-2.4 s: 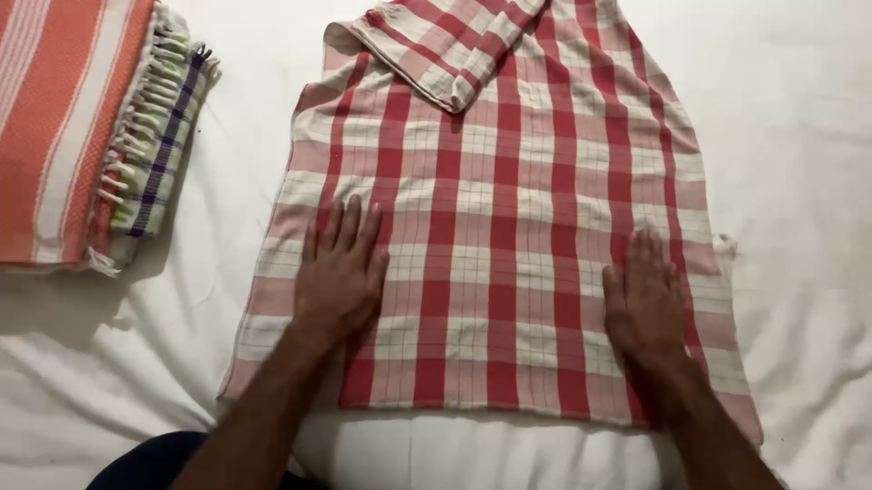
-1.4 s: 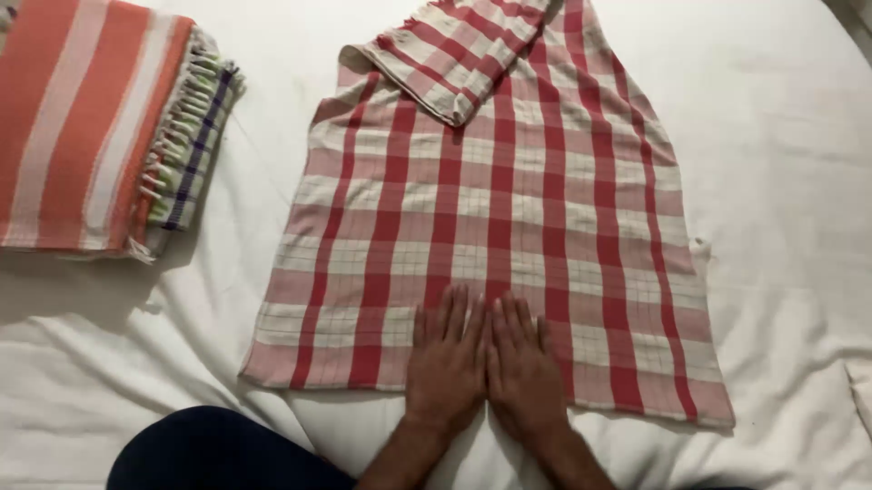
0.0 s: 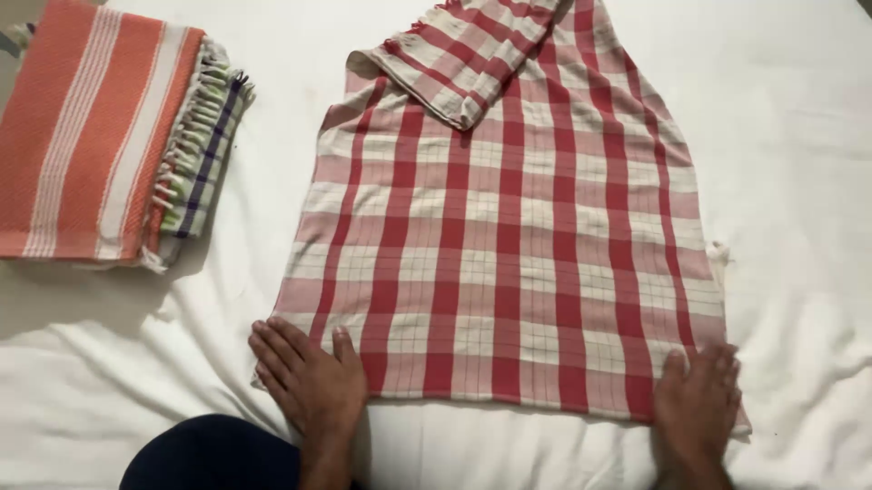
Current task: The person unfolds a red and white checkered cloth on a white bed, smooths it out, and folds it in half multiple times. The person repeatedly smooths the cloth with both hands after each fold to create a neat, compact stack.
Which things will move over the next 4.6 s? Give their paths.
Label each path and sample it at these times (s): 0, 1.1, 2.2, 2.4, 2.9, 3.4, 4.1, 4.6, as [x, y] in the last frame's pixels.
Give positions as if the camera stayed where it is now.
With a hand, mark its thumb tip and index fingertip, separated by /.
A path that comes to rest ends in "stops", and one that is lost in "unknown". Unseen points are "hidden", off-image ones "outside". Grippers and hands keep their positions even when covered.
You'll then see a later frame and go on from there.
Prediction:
left hand: [341, 328]/[267, 319] [362, 235]/[314, 204] [431, 260]/[405, 213] [413, 253]/[384, 210] [380, 236]/[344, 197] [462, 300]/[444, 251] [397, 279]/[372, 240] [410, 280]/[396, 255]
right hand: [676, 348]/[723, 341] [666, 284]/[705, 261] [626, 283]/[658, 251] [646, 281]/[678, 253] [701, 278]/[738, 258] [583, 322]/[605, 278] [641, 313]/[683, 286] [613, 307]/[641, 277]

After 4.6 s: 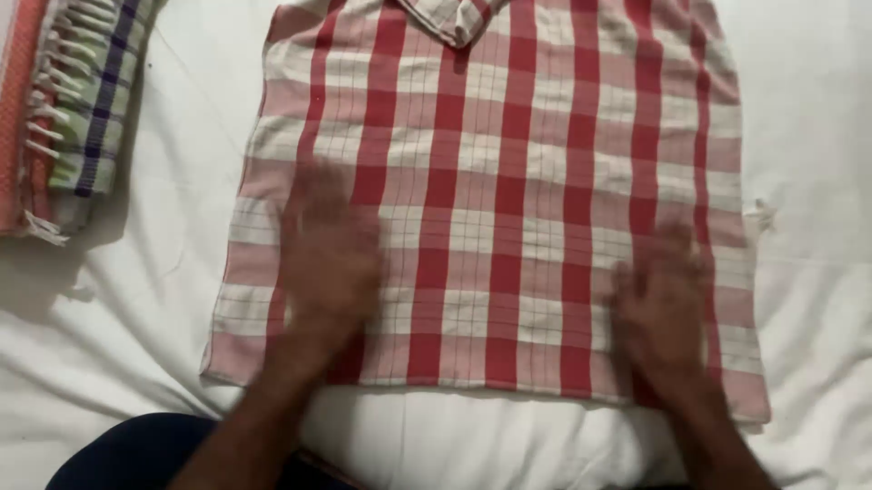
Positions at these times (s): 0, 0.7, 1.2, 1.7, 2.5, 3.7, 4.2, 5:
red and white checkered cloth: [496, 180] [496, 180] [496, 180] [496, 180] [496, 180] [496, 180] [500, 141] [497, 117]
left hand: [380, 230]/[361, 199] [442, 265]/[428, 208] [499, 312]/[493, 252] [444, 305]/[420, 240] [272, 241]/[231, 209] [256, 158]/[206, 120] [268, 136]/[266, 159] [246, 123]/[222, 126]
right hand: [622, 265]/[657, 229] [573, 281]/[607, 232] [523, 313]/[542, 257] [573, 300]/[605, 254] [686, 273]/[714, 243] [707, 217]/[735, 192] [740, 210]/[763, 202] [747, 197]/[763, 181]

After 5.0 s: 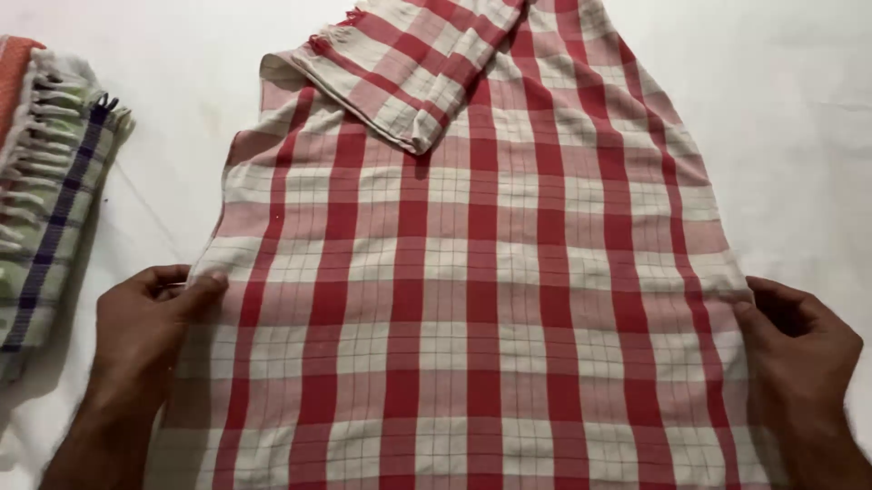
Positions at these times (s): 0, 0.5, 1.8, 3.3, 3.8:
left hand: [222, 279]/[198, 279] [217, 277]/[209, 289] [343, 301]/[301, 250] [432, 350]/[417, 290] [478, 352]/[467, 289]
right hand: [739, 305]/[752, 286] [729, 301]/[741, 295] [640, 319]/[673, 275] [551, 339]/[581, 285] [518, 357]/[530, 294]

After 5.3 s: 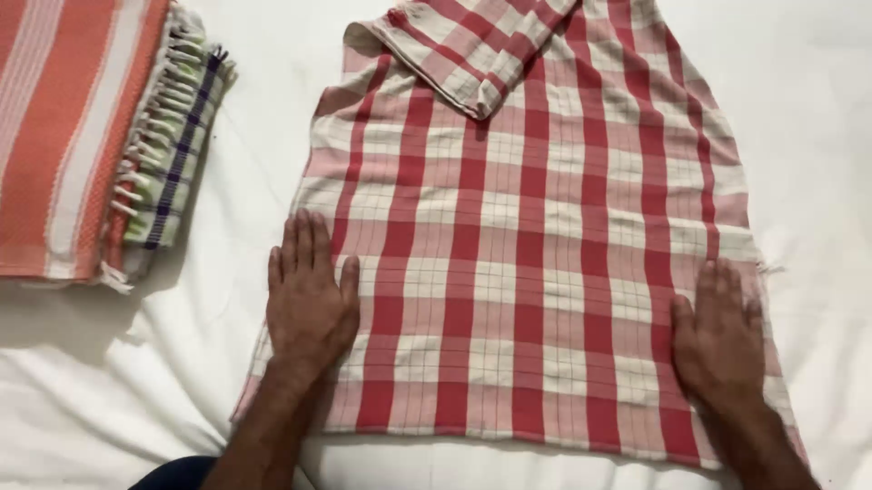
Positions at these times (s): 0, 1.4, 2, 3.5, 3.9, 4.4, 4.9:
left hand: [354, 259]/[316, 215] [504, 354]/[499, 302] [503, 357]/[490, 305] [356, 313]/[305, 279] [373, 293]/[348, 247] [343, 277]/[301, 240] [361, 256]/[327, 215]
right hand: [678, 295]/[713, 263] [516, 361]/[525, 307] [510, 364]/[519, 313] [679, 336]/[710, 312] [692, 337]/[717, 297] [724, 328]/[761, 301] [682, 308]/[715, 276]

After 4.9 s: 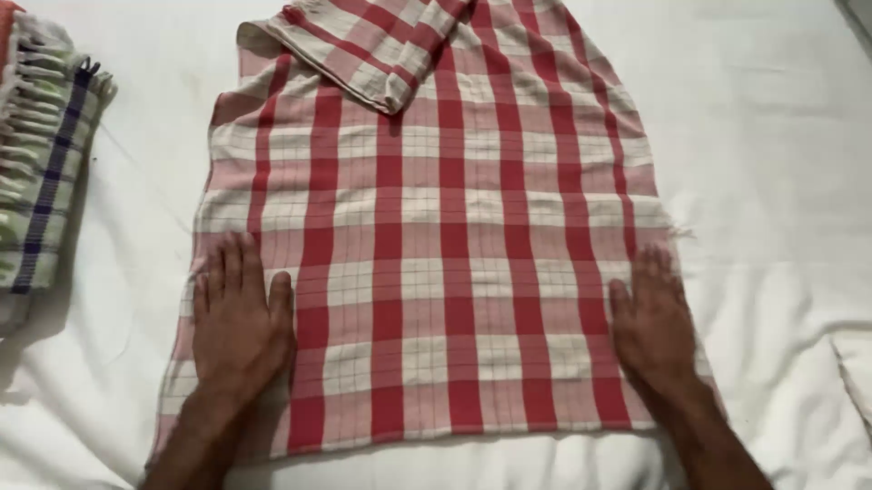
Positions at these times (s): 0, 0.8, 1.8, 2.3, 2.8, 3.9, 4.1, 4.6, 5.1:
red and white checkered cloth: [436, 223] [436, 223] [427, 126] [456, 192] [456, 225] [444, 230] [443, 228] [436, 227] [453, 226]
left hand: [287, 276]/[246, 236] [243, 241]/[205, 204] [9, 63]/[21, 57] [154, 364]/[149, 329] [198, 369]/[185, 361] [231, 209]/[208, 223] [201, 196]/[193, 206] [169, 190]/[154, 194] [342, 168]/[316, 134]
right hand: [616, 284]/[643, 248] [620, 246]/[642, 211] unknown

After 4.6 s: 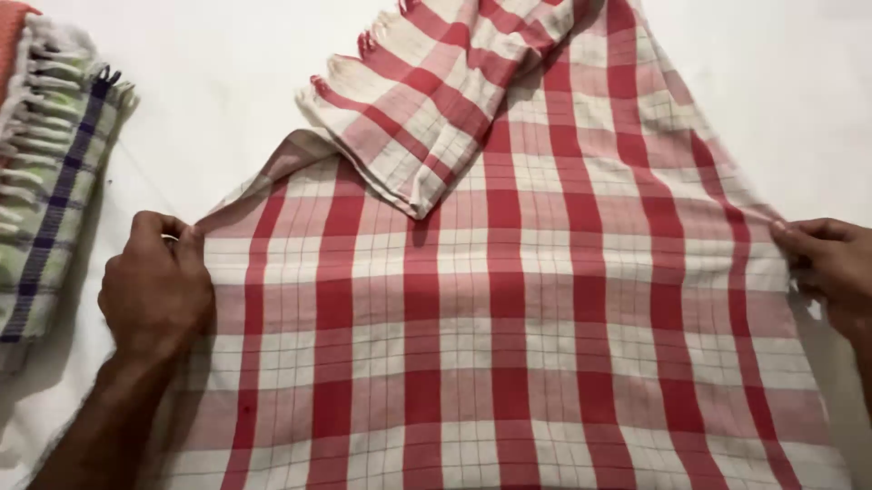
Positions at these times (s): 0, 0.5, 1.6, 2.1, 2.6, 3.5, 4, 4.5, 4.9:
red and white checkered cloth: [490, 279] [500, 262] [486, 238] [485, 275] [485, 269] [476, 275] [489, 266] [476, 229] [482, 250]
left hand: [197, 232]/[182, 234] [388, 213]/[360, 171] [226, 341]/[205, 355] [229, 393]/[209, 400] [230, 416]/[208, 430] [313, 345]/[263, 302] [281, 333]/[242, 296] [255, 333]/[195, 306] [271, 338]/[218, 288]
right hand: [768, 232]/[772, 245] [742, 241]/[759, 252] [755, 365]/[773, 391] [786, 425]/[801, 442] [783, 433]/[795, 438] [704, 345]/[739, 300] [737, 181]/[728, 190] [763, 147]/[767, 153] [768, 225]/[776, 246]

